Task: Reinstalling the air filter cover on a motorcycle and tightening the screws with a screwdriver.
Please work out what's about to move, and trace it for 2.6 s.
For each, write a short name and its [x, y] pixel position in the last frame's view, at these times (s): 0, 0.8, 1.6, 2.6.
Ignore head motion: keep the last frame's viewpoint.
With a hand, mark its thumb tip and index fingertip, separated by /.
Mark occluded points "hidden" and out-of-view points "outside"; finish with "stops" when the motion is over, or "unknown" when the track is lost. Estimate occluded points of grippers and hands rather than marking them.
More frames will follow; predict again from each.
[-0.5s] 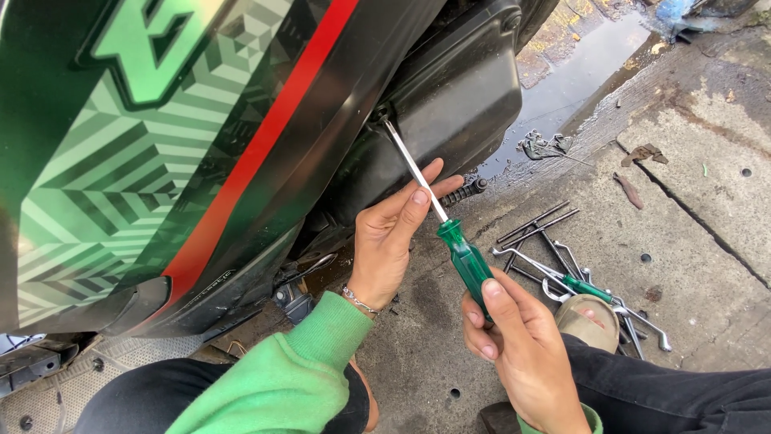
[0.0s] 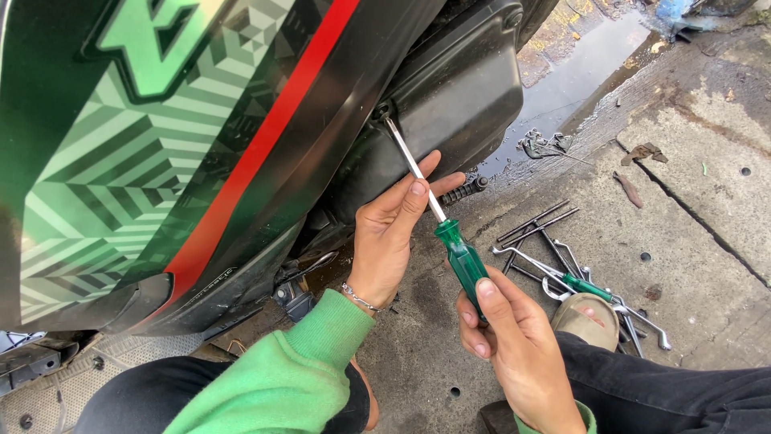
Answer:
left hand: [424, 185]/[439, 155] [417, 177]/[447, 167] [416, 174]/[448, 174] [420, 175]/[451, 176]
right hand: [479, 285]/[461, 287] [476, 290]/[468, 269] [467, 300]/[485, 265] [458, 293]/[480, 265]

